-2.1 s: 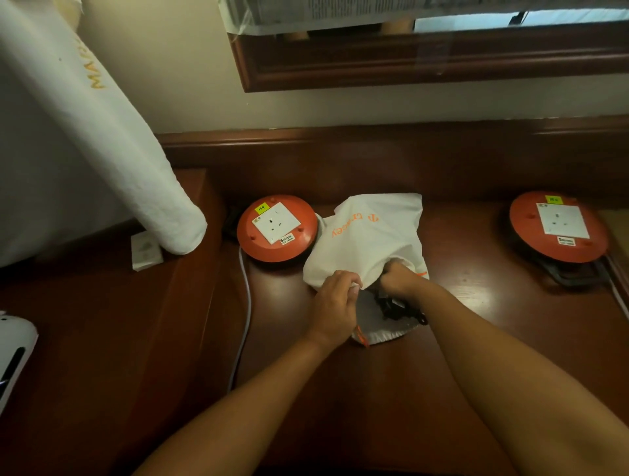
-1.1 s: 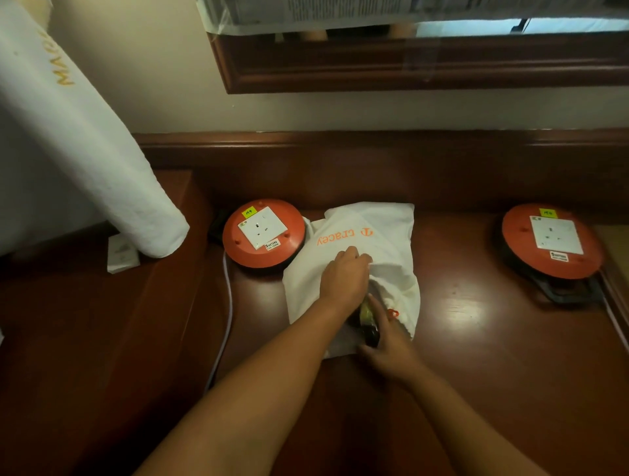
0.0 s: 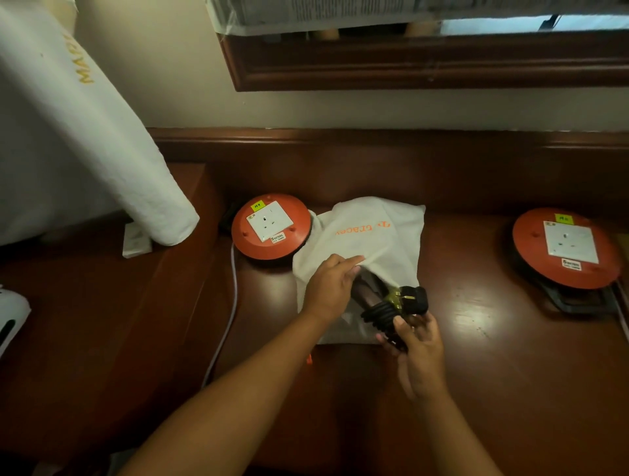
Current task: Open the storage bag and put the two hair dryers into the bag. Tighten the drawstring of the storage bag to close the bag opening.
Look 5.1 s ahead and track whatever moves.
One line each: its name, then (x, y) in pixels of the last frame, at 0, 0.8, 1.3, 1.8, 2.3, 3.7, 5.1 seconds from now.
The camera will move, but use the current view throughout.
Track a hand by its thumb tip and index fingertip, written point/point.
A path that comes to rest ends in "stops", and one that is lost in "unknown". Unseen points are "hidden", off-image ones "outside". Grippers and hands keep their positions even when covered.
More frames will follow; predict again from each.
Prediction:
white drawstring bag with orange cords: (362, 255) (349, 249) (354, 252) (371, 259) (358, 255) (392, 263) (427, 273)
dark hair dryer with wrapped cord: (381, 306) (360, 292) (371, 297) (355, 307) (355, 316) (401, 327) hidden
left hand: (355, 266)/(360, 255) (302, 290)/(301, 271) (307, 292)/(289, 263) (296, 275)/(302, 266) (322, 303)/(321, 280) (382, 354)/(393, 324) (347, 317)/(336, 307)
right hand: (393, 315)/(406, 302) (375, 302)/(384, 284) (384, 306)/(393, 289) (361, 316)/(382, 310) (384, 319)/(383, 302) (439, 321)/(453, 316) (440, 350)/(467, 317)

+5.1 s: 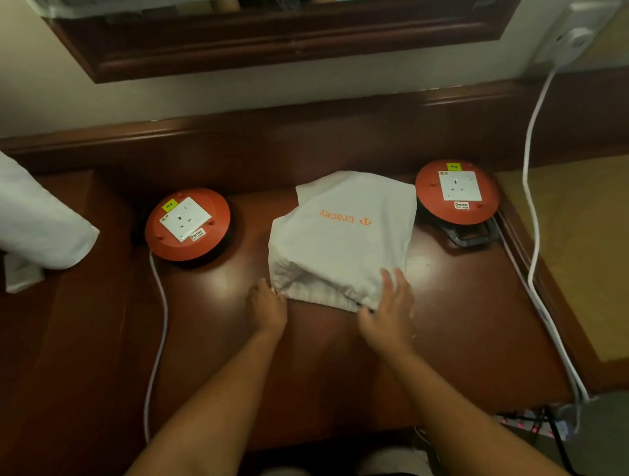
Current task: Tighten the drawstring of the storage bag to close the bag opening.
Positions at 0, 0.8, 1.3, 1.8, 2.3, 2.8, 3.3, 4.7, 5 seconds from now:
white drawstring bag with orange cords: (344, 239) (336, 251) (338, 251) (337, 255) (339, 255) (337, 255) (336, 255) (335, 247) (331, 244)
left hand: (282, 296)/(269, 290) (247, 330)/(253, 333) (250, 323)/(248, 339) (242, 342)/(238, 331) (275, 330)/(278, 314) (263, 341)/(246, 318) (286, 331)/(279, 329) (296, 301)/(296, 306) (279, 292)/(280, 294)
right hand: (363, 306)/(382, 271) (392, 323)/(409, 299) (430, 312)/(427, 314) (437, 327)/(443, 319) (404, 328)/(411, 304) (401, 317)/(403, 334) (403, 323)/(403, 339) (390, 316)/(386, 321) (409, 296)/(403, 305)

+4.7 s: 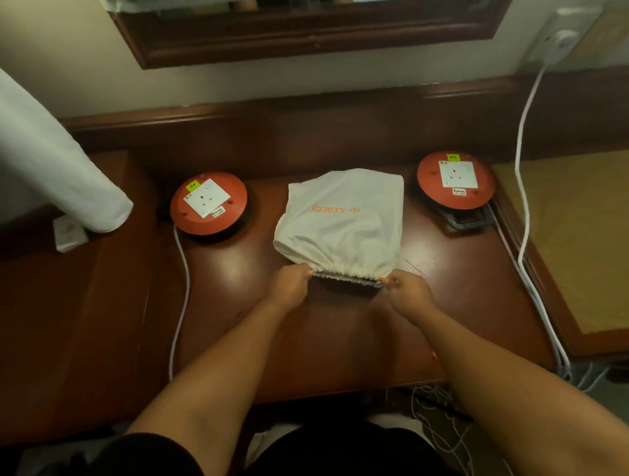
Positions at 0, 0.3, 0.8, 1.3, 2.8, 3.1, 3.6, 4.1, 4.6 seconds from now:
white drawstring bag with orange cords: (343, 223) (339, 219) (335, 228) (333, 227) (343, 233) (349, 229) (350, 230) (344, 230) (326, 216)
left hand: (307, 269)/(306, 275) (293, 260)/(293, 263) (293, 297)/(293, 284) (321, 275)/(313, 282) (310, 191)/(315, 195) (317, 182)/(310, 160) (323, 199)/(310, 185) (300, 223)/(289, 237) (281, 203)/(269, 209)
right hand: (391, 285)/(387, 290) (409, 266)/(403, 275) (391, 292)/(393, 291) (366, 287)/(362, 279) (369, 199)/(361, 199) (361, 175)/(357, 154) (357, 204)/(355, 179) (377, 205)/(385, 208) (357, 202)/(357, 194)

